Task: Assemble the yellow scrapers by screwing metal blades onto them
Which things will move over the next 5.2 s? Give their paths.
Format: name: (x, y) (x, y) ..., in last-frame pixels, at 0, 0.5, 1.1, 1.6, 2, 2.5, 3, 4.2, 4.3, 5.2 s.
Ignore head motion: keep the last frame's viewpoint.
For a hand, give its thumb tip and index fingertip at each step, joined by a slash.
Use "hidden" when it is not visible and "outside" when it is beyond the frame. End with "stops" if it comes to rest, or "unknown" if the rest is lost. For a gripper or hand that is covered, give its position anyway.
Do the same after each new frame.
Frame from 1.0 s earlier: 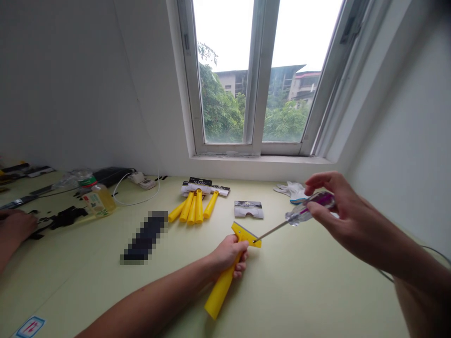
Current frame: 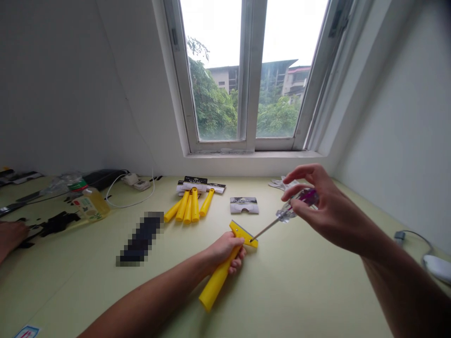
yellow scraper with metal blade: (225, 262) (226, 264) (226, 261) (228, 261) (226, 260) (231, 267) (229, 252) stops
screwdriver with clear purple handle: (285, 214) (281, 208) (275, 209) (263, 206) (265, 201) (275, 208) (268, 213) (271, 201) (271, 201) (276, 202)
small metal screw: (252, 240) (255, 243) (265, 244) (258, 242) (257, 241) (274, 254) (260, 254) hidden hidden hidden
left hand: (247, 240)/(243, 247) (248, 240)/(246, 251) (249, 239)/(246, 255) (250, 238)/(248, 255) (247, 235)/(248, 253) (256, 246)/(255, 257) (247, 256)/(237, 250) (246, 248)/(242, 244) stops
right hand: (286, 196)/(287, 181) (288, 190)/(286, 178) (277, 188)/(280, 177) (256, 187)/(259, 171) (273, 171)/(268, 165) (282, 168)/(271, 167) (259, 184)/(259, 178) (279, 167)/(285, 181) stops

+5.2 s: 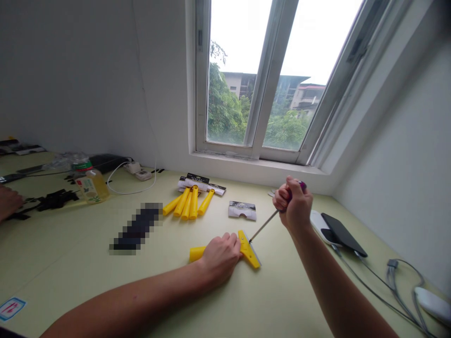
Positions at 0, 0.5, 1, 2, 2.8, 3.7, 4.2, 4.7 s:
yellow scraper with metal blade: (225, 253) (226, 253) (232, 257) stops
screwdriver with clear purple handle: (279, 210) (282, 209) (284, 210) (287, 211) (291, 209) (281, 215) stops
left hand: (241, 255)/(238, 247) (244, 256)/(240, 248) (251, 263)/(247, 252) (250, 264)/(247, 252) (250, 265)/(248, 253) (251, 265)/(249, 252) (250, 265)/(245, 257) (248, 262)/(241, 257)
right hand: (287, 178)/(292, 192) (293, 177)/(296, 191) (295, 176)/(297, 190) (295, 175)/(300, 191) (305, 174)/(307, 190) (291, 179)/(294, 195) (288, 183)/(293, 199) (285, 186)/(292, 199)

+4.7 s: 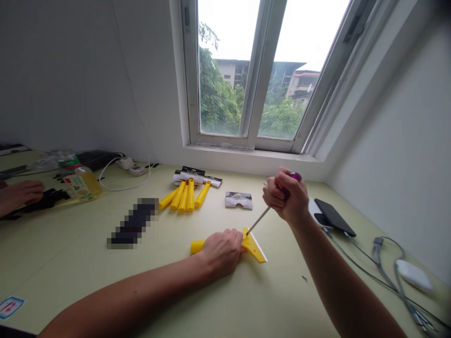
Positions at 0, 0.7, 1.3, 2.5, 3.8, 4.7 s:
screwdriver with clear purple handle: (273, 204) (264, 201) (267, 202) (263, 199) stops
right hand: (279, 172)/(286, 186) (265, 187)/(267, 171) (276, 168)/(276, 175) (272, 176)/(272, 164) (266, 183)/(265, 164) (266, 184)/(263, 167)

